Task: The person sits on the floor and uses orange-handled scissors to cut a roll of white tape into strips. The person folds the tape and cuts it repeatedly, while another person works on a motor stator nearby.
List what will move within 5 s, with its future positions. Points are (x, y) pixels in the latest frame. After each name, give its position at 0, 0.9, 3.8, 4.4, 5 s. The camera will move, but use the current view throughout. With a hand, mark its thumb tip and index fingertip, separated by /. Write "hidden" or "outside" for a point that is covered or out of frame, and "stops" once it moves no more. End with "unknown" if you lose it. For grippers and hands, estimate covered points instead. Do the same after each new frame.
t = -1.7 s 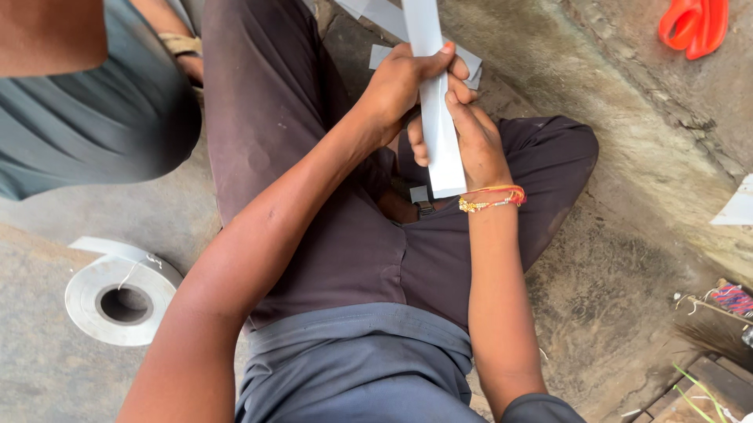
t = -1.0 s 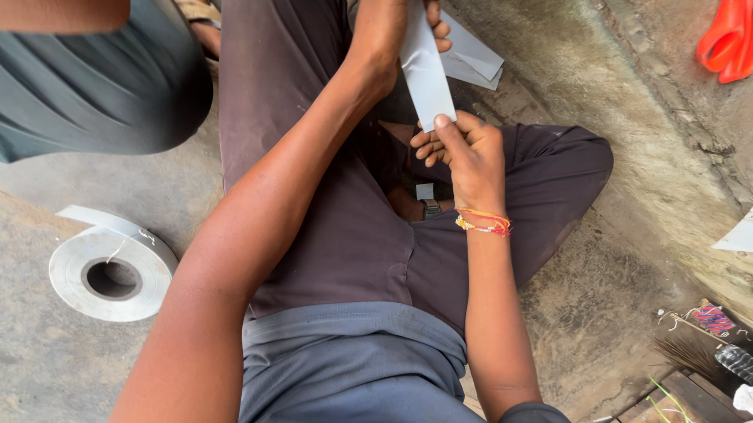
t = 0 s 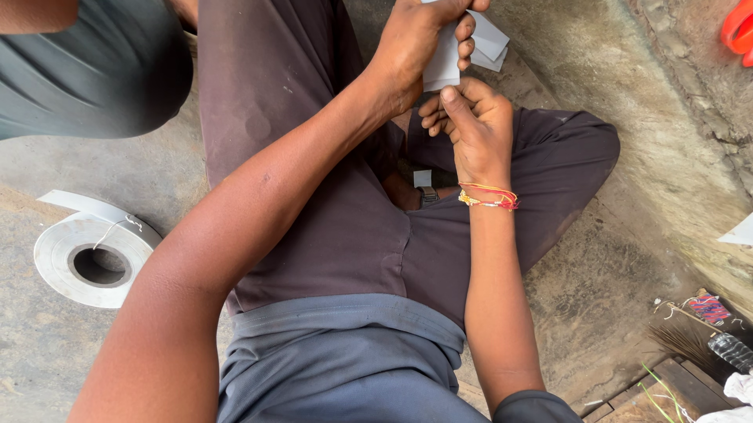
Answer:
white tape strip: (442, 59) (440, 49) (407, 57) (437, 72) (407, 85)
left hand: outside/(482, 6) outside/(462, 21) outside outside/(495, 25) outside
right hand: (446, 86)/(433, 95) (449, 75)/(438, 84) (425, 110)/(439, 67) (433, 81)/(438, 82) (404, 100)/(409, 108)

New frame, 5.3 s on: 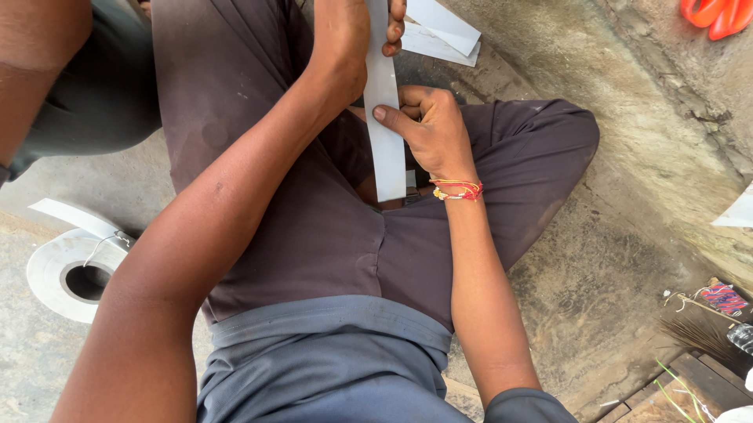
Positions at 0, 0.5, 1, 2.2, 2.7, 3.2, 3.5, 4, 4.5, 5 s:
white tape strip: (381, 92) (384, 87) (386, 90) (390, 108) (392, 115) (398, 123) (394, 127) (386, 129) stops
orange-handled scissors: (718, 12) (718, 12) (718, 12) (718, 12) outside (638, 141) (519, 210) (468, 206) (462, 204) (464, 201)
left hand: outside/(386, 2) outside outside/(405, 4) (450, 72)/(442, 95) (462, 110)/(440, 128) (463, 129)/(437, 142) (456, 143)/(431, 153) stops
right hand: (372, 109)/(380, 117) (380, 98)/(388, 124) (381, 97)/(392, 130) (721, 35)/outside (693, 29)/(705, 35) (649, 186)/(615, 157) (516, 270)/(487, 239) (468, 257)/(455, 241) (468, 250)/(455, 237) (467, 245)/(455, 237)

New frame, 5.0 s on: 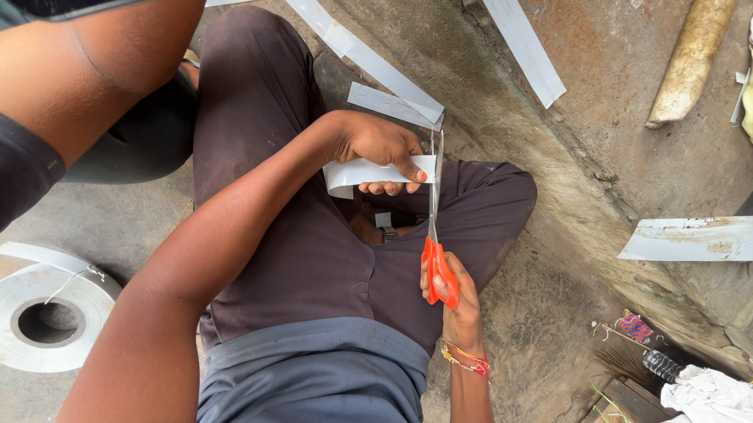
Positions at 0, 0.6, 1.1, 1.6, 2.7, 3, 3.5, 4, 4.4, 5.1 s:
right hand: (437, 274)/(423, 267) (435, 272)/(422, 266) (437, 271)/(421, 264) (438, 271)/(421, 262) (439, 265)/(423, 261) (439, 265)/(423, 261) (437, 263)/(421, 260) (436, 262)/(421, 260) (435, 264)/(421, 259) (429, 258)/(420, 259)

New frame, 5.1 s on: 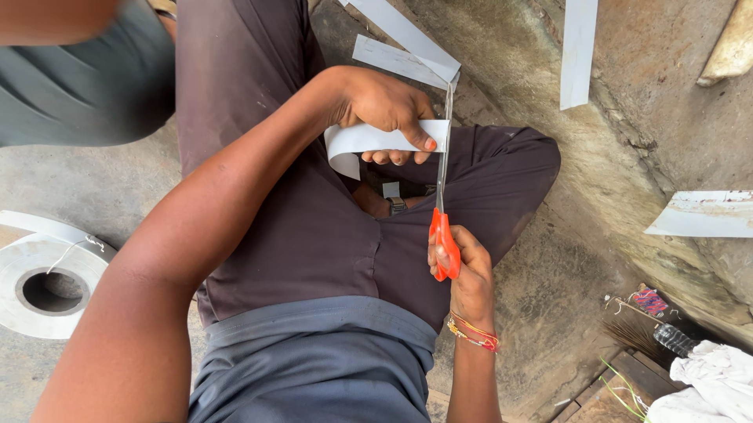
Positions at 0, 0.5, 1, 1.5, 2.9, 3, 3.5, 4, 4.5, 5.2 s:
white tape strip: (371, 139) (371, 138) (375, 130) (372, 137) (376, 139) (376, 139) (375, 141) (374, 140) (364, 131) (374, 112)
orange-handled scissors: (440, 207) (444, 205) (444, 203) (442, 204) (443, 202) (443, 202) (441, 203) (445, 205) (550, 159) (666, 39)
left hand: (437, 150)/(414, 161) (435, 150)/(413, 161) (440, 144)/(415, 155) (436, 150)/(412, 160) (439, 154)/(418, 166) (440, 156)/(417, 166) (442, 157)/(415, 168) (438, 155)/(414, 166) (431, 81)/(429, 92) (417, 32)/(424, 52)
right hand: (440, 242)/(431, 242) (446, 247)/(431, 240) (446, 249)/(430, 237) (447, 252)/(428, 237) (441, 248)/(429, 237) (441, 247)/(429, 237) (437, 247)/(428, 240) (438, 248)/(431, 240) (531, 195)/(534, 181) (589, 83)/(631, 47)

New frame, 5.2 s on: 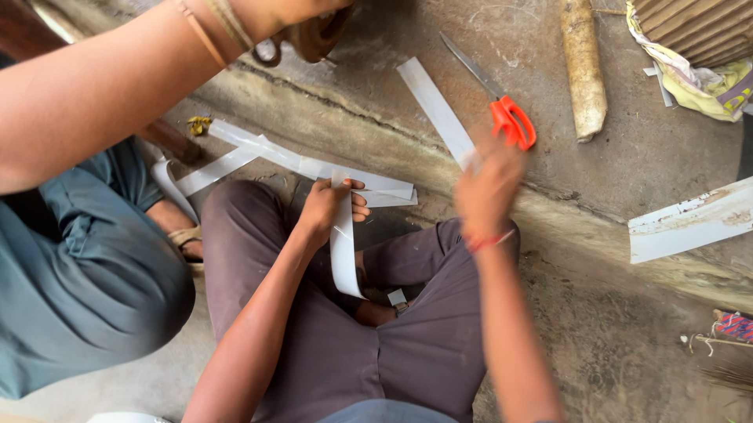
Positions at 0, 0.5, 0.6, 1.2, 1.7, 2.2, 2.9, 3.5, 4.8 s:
white tape strip: (342, 241) (354, 234) (353, 235) (332, 199) (340, 200) (339, 203) (340, 201) (327, 184) (370, 199)
left hand: (347, 180)/(360, 188) (339, 167)/(347, 176) (335, 168)/(342, 177) (321, 177)/(314, 182) (344, 197)/(333, 193) (336, 195)/(320, 190) (329, 188)/(318, 188) (292, 161)/(285, 157) (365, 199)/(358, 185)
right hand: (470, 158)/(478, 128) (350, 219)/(353, 217) (352, 218)/(354, 214) (352, 208)/(350, 200) (353, 221)/(363, 190) (351, 218)/(364, 194) (353, 217)/(355, 197) (361, 211)/(360, 201) (375, 219)/(377, 184)

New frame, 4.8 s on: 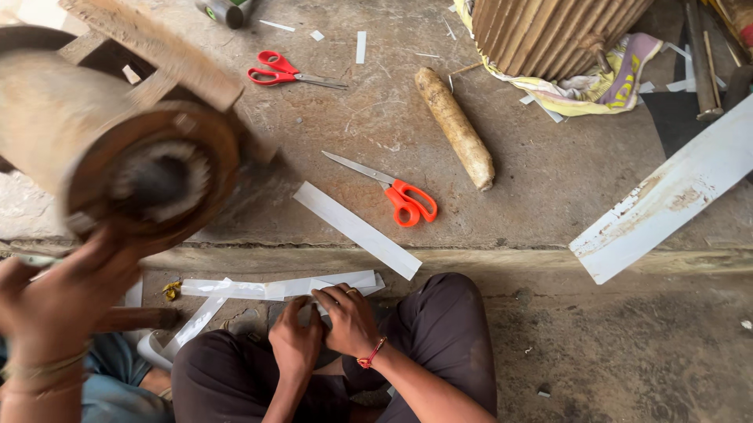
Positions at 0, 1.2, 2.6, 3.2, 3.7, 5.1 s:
white tape strip: (318, 305) (306, 307) (310, 322) (311, 333) (307, 334) (311, 299)
left hand: (314, 307)/(305, 296) (309, 305)/(303, 293) (305, 315)/(305, 309) (308, 318)/(308, 312) (304, 316)/(305, 313) (256, 296)/(256, 294)
right hand: (329, 321)/(317, 290) (315, 309)/(311, 295) (316, 319)/(315, 308) (316, 325)/(315, 318) (306, 326)/(307, 315) (377, 302)/(374, 287)

